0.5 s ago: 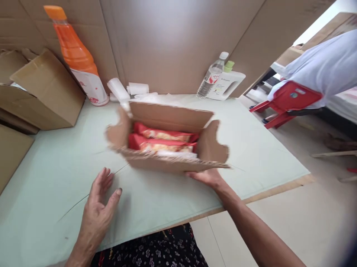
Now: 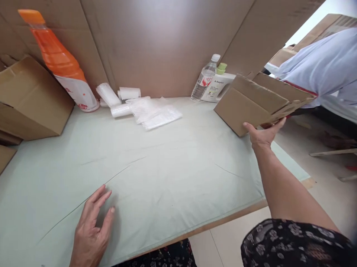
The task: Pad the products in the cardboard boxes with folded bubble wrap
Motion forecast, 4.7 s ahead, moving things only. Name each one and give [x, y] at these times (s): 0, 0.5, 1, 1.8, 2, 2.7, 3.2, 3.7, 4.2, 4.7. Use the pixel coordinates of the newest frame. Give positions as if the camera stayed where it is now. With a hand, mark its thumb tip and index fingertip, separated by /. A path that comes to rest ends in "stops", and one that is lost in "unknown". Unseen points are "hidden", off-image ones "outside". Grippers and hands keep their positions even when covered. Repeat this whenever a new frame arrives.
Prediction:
cardboard box with red snack packs: [209, 122] [241, 103] stops
cardboard box with white product carton: [31, 100] [31, 100] [31, 100] [18, 98] [36, 106] [83, 131] [75, 131] [82, 131] [74, 128] [74, 128]
narrow bubble wrap sheet: [148, 109] [148, 109] [148, 109] [148, 109] [148, 109] [148, 109] [152, 111] [149, 132] [153, 157] [146, 183]
left hand: [111, 206]/[112, 194] [110, 205]/[114, 192] [100, 168]/[105, 160] [81, 161]/[83, 153] [20, 161]/[14, 155] [57, 164]/[54, 160] [51, 161]/[52, 160] [46, 162]/[47, 158] [71, 192]/[70, 182] [125, 218]/[136, 204]

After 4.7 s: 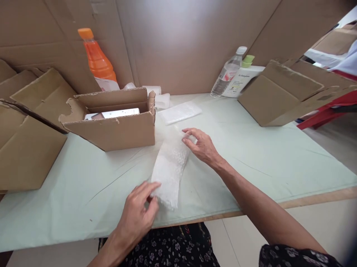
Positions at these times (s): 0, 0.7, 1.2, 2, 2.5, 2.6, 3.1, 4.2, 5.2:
narrow bubble wrap sheet: [170, 169] [170, 169] [165, 170] [163, 189] [163, 178] [171, 167] [160, 178] [152, 88] [144, 103]
left hand: [153, 195]/[161, 185] [152, 174]/[156, 175] [152, 190]/[160, 180] [150, 189]/[157, 179] [146, 190]/[153, 160] [148, 184]/[145, 155] [156, 177]/[161, 176] [144, 163]/[146, 157] [142, 168]/[148, 161]
right hand: [183, 140]/[182, 139] [192, 179]/[185, 174] [171, 189]/[163, 188] [172, 187]/[167, 182] [173, 177]/[171, 175] [177, 171]/[176, 166] [167, 190]/[171, 156] [157, 87]/[165, 88] [142, 101]/[145, 101]

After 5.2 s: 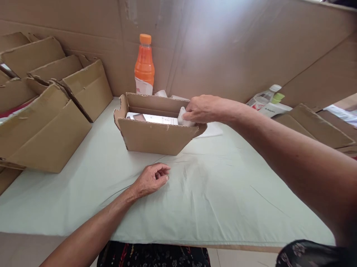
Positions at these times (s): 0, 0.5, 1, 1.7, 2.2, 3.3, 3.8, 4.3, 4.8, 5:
cardboard box with white product carton: [156, 126] [156, 126] [156, 126] [180, 178] [162, 176] [188, 178] [272, 180] [298, 139] [285, 132] [285, 132]
narrow bubble wrap sheet: [185, 117] [185, 122] [185, 127] [219, 162] [212, 158] [245, 191] [314, 197] hidden hidden hidden
left hand: [166, 178]/[171, 172] [166, 177]/[171, 171] [118, 153]/[111, 142] [139, 214]/[137, 197] [144, 219]/[135, 202] [161, 195]/[148, 184] [219, 184]/[211, 157] [219, 197]/[228, 193] [221, 199]/[229, 196] [222, 200]/[230, 196]
right hand: [185, 115]/[189, 116] [183, 132]/[185, 134] [214, 141]/[210, 137] [213, 180]/[208, 175] [206, 175]/[202, 164] [232, 218]/[217, 174] [268, 205]/[279, 189] [272, 151]/[319, 152] [264, 163]/[276, 161] [246, 167]/[245, 162]

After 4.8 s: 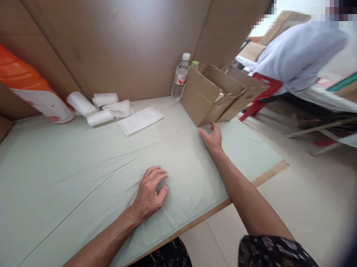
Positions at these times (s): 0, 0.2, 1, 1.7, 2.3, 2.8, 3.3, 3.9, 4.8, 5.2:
cardboard box with printed snack pouches: outside outside outside hidden [38, 186] [62, 142] [59, 143] [45, 150] stops
wide bubble wrap sheet: [141, 121] [141, 121] [88, 145] [125, 127] [121, 127] [140, 122] [148, 167] [148, 175] [155, 200] [139, 200]
right hand: [202, 128]/[210, 122] [188, 139]/[188, 134] [101, 155]/[100, 157] [125, 130]/[125, 129] [107, 174]/[97, 161] [137, 135]/[133, 131] [161, 161]/[155, 163] [142, 167]/[141, 170] [175, 193]/[175, 174] [148, 178]/[145, 168]

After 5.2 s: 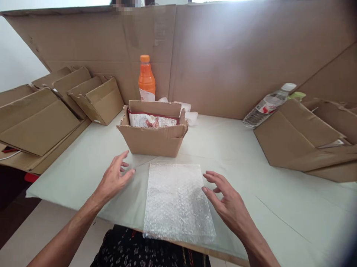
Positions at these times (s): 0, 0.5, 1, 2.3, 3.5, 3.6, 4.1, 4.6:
cardboard box with printed snack pouches: [154, 130] [158, 117] stops
wide bubble wrap sheet: [177, 202] [177, 202] [178, 201] [172, 183] [154, 198] [154, 199] [158, 190] [160, 188]
left hand: [132, 168]/[129, 153] [141, 132]/[139, 126] [145, 189]/[152, 182] [146, 186]/[146, 188] [140, 170]/[153, 164] [130, 195]/[149, 190] [140, 210]/[147, 200] [144, 207]/[150, 200]
right hand: [205, 185]/[201, 176] [172, 136]/[175, 133] [183, 177]/[180, 171] [194, 195]/[193, 191] [159, 218]/[154, 209] [160, 217]/[157, 209] [170, 220]/[172, 197] [161, 198]/[159, 191]

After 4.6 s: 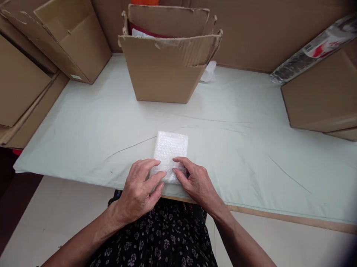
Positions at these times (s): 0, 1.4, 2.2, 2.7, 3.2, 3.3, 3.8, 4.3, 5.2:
cardboard box with printed snack pouches: [167, 58] [167, 58] [167, 58] [170, 72] [165, 114] [164, 114] [160, 107] [161, 105] [201, 136]
wide bubble wrap sheet: [171, 156] [174, 166] [195, 161] [216, 157] [190, 67] [155, 85] [147, 107] [156, 107] [197, 135]
left hand: [159, 178]/[166, 172] [161, 164]/[156, 140] [160, 102]/[168, 82] [150, 84]/[158, 88] [135, 134]/[152, 138] [136, 135]/[152, 137] [133, 134]/[146, 132] [110, 133]/[86, 102] [156, 145]/[151, 133]
right hand: [176, 168]/[172, 160] [178, 167]/[178, 161] [199, 154]/[194, 157] [222, 153]/[214, 152] [174, 72]/[181, 70] [163, 88]/[167, 84] [161, 107]/[163, 102] [244, 68]/[221, 69] [230, 189]/[250, 149]

